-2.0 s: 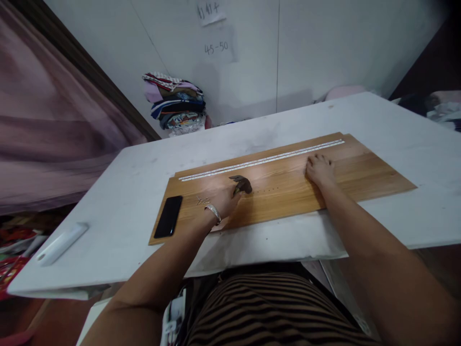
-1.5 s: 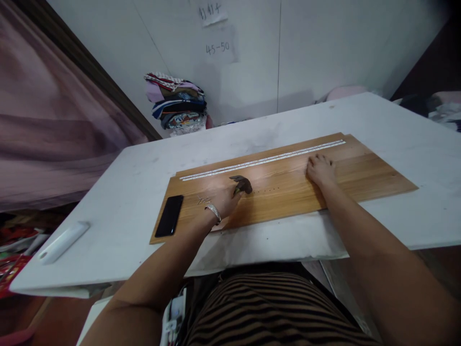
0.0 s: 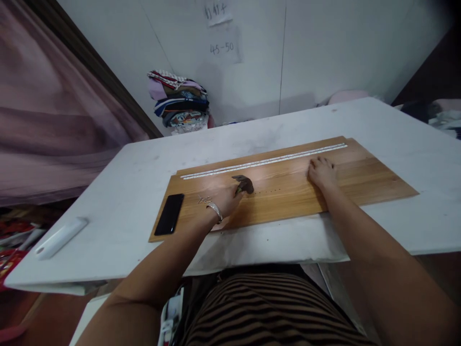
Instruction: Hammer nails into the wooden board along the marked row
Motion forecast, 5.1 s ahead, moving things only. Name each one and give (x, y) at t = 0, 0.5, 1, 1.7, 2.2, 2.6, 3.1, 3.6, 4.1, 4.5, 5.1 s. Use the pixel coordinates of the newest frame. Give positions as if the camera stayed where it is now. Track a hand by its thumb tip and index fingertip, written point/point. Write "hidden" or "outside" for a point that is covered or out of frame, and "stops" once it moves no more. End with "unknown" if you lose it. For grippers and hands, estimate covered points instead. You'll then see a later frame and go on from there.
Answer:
claw hammer with yellow and black handle: (242, 186) (243, 186) (243, 177) (261, 180) (269, 176) (273, 182) stops
left hand: (243, 192)/(243, 195) (245, 192)/(243, 194) (246, 183)/(244, 188) (254, 174)/(254, 175) (208, 186)/(212, 188) stops
right hand: (312, 164)/(309, 165) (312, 164)/(309, 165) (308, 166)/(307, 167) (246, 178)/(254, 177) (268, 181)/(275, 184) (271, 186)/(277, 191) stops

